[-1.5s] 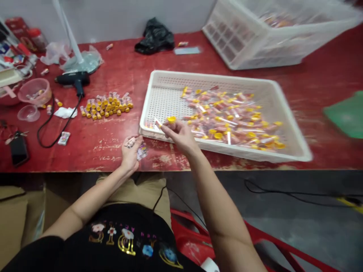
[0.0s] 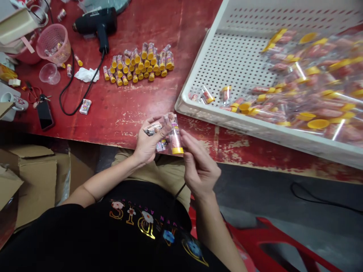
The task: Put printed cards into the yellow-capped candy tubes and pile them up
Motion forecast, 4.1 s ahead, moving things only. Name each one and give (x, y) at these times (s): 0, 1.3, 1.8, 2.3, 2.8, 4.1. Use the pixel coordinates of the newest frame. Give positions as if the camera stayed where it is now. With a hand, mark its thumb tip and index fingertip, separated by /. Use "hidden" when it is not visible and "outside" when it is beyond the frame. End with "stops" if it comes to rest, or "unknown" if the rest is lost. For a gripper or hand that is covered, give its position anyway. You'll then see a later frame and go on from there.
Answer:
stack of printed cards: (157, 138) (125, 124) (137, 122) (146, 125) (147, 124) (139, 116)
yellow-capped candy tube: (175, 136) (136, 63) hidden hidden hidden hidden
yellow-capped candy tube: (207, 94) (207, 94) (202, 99) (170, 125) (182, 133) (163, 117)
left hand: (175, 125)/(162, 118) (125, 115)/(122, 112) (140, 110)/(136, 110) (154, 112)/(144, 110) (156, 106)/(147, 111) (152, 108)/(146, 113)
right hand: (180, 154)/(185, 136) (134, 69)/(131, 67) (202, 83)/(215, 84) (157, 119)/(161, 118) (175, 136)/(185, 121) (156, 116)/(157, 116)

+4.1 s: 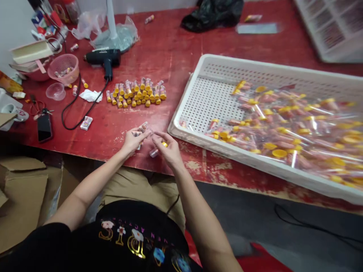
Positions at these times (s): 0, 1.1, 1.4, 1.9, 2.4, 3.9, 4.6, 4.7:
stack of printed cards: (138, 137) (157, 158) (154, 159) (151, 162) (142, 155) (134, 138) (148, 148) (147, 148)
yellow-capped candy tube: (160, 141) (194, 161) (179, 158) (164, 151) (142, 138) hidden hidden hidden
left hand: (150, 131)/(145, 135) (170, 139)/(164, 149) (166, 139)/(161, 150) (167, 147)/(162, 151) (154, 141)/(151, 145) (138, 128)/(137, 131) (158, 134)/(152, 140) (156, 132)/(150, 141)
right hand: (154, 139)/(155, 138) (191, 161)/(191, 155) (184, 171)/(184, 155) (172, 164)/(175, 149) (158, 150)/(158, 142) (196, 109)/(212, 110) (166, 139)/(166, 148) (179, 140)/(173, 144)

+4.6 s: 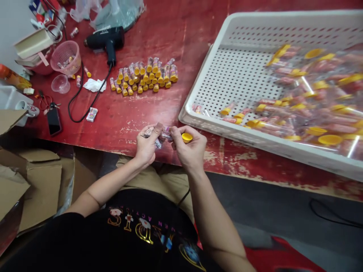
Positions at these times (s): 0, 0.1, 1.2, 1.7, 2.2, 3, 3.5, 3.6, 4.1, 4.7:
stack of printed cards: (153, 137) (153, 137) (164, 145) (158, 145) (144, 125) (141, 127) (146, 133) (147, 134) stops
yellow-capped candy tube: (181, 136) (187, 134) (184, 143) (169, 131) (150, 106) hidden hidden hidden hidden hidden
yellow-capped candy tube: hidden hidden (201, 94) (201, 94) (201, 94) (218, 95) (173, 139) (184, 139) (198, 144) (185, 154)
left hand: (164, 121)/(158, 128) (162, 118)/(157, 129) (184, 132)/(175, 131) (176, 133)/(170, 131) (147, 107)/(149, 113) (149, 118)/(143, 118) (157, 120)/(149, 123) (158, 119)/(150, 123) (161, 120)/(153, 119) (163, 125)/(156, 120)
right hand: (174, 126)/(174, 136) (189, 127)/(183, 132) (191, 159)/(199, 141) (176, 141)/(180, 135) (157, 106)/(157, 103) (200, 97)/(211, 98) (174, 130)/(174, 125) (179, 137)/(180, 126) (191, 147)/(197, 135) (183, 144)/(178, 145)

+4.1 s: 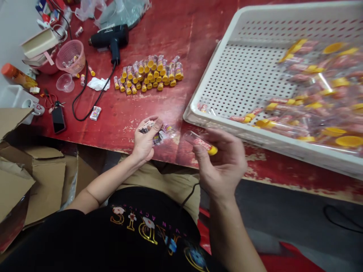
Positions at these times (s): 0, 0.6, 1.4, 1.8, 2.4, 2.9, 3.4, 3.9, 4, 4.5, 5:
stack of printed cards: (153, 131) (152, 133) (154, 137) (157, 146) (144, 126) (141, 131) (159, 126) (151, 134) (151, 135) (156, 137) (159, 139)
yellow-capped candy tube: (202, 144) (189, 154) (188, 144) (175, 141) (187, 78) (201, 68) stops
yellow-capped candy tube: hidden hidden hidden hidden hidden hidden (180, 117) (182, 133) (184, 135) (202, 149) (195, 151)
left hand: (164, 119)/(156, 118) (167, 123)/(160, 119) (165, 125)/(160, 123) (175, 138)/(166, 127) (146, 115)/(145, 114) (146, 122)/(144, 122) (170, 115)/(163, 116) (163, 121)/(155, 122) (161, 120)/(155, 122) (168, 123)/(163, 122) (179, 132)/(171, 126)
right hand: (195, 147)/(202, 134) (187, 143)/(182, 144) (191, 153)/(192, 138) (178, 152)/(181, 140) (186, 80)/(187, 81) unknown

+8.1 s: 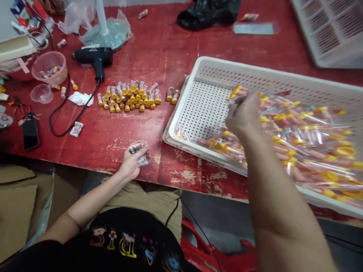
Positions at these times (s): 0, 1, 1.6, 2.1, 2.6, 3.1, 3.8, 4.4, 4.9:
stack of printed cards: (140, 153) (142, 166) (152, 174) (148, 171) (140, 153) (139, 139) (142, 148) (147, 157) (139, 161)
yellow-capped candy tube: hidden (170, 180) (170, 169) (165, 164) (154, 143) (149, 129) (171, 106) stops
yellow-capped candy tube: hidden hidden hidden hidden hidden hidden (224, 123) (172, 164) (171, 165)
left hand: (151, 146)/(143, 143) (154, 154)/(146, 155) (171, 177)/(163, 153) (169, 180)/(160, 151) (154, 151)/(149, 134) (150, 131)/(143, 119) (148, 140)/(146, 141) (160, 151)/(153, 148) (149, 146)/(144, 152)

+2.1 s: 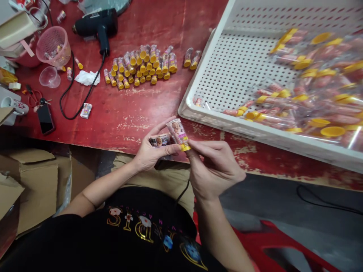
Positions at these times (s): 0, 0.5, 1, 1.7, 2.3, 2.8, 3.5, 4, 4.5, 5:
stack of printed cards: (161, 141) (151, 126) (149, 112) (152, 122) (159, 128) (150, 134) (152, 140) (158, 144) (162, 146) (155, 116)
yellow-capped candy tube: (179, 134) (166, 114) (161, 100) (187, 72) (187, 72) (187, 72) (187, 72) (187, 72) (187, 72) hidden
yellow-capped candy tube: hidden hidden hidden (258, 83) (188, 133) (186, 135) (186, 144) (182, 145) (174, 139) (180, 77)
left hand: (185, 147)/(174, 119) (167, 120)/(160, 105) (162, 100)/(153, 90) (160, 112)/(157, 114) (174, 117)/(165, 119) (161, 115)/(155, 124) (156, 119)/(157, 127) (171, 125)/(166, 132) (179, 137)/(171, 128) (162, 100)/(161, 101)
right hand: (186, 147)/(191, 141) (170, 120)/(171, 114) (167, 100)/(164, 96) (239, 75)/(267, 79) (174, 130)/(178, 127) (186, 132)/(179, 132) (183, 149)/(186, 137) (187, 158)/(194, 141) (181, 149)/(183, 140) (184, 80)/(183, 75)

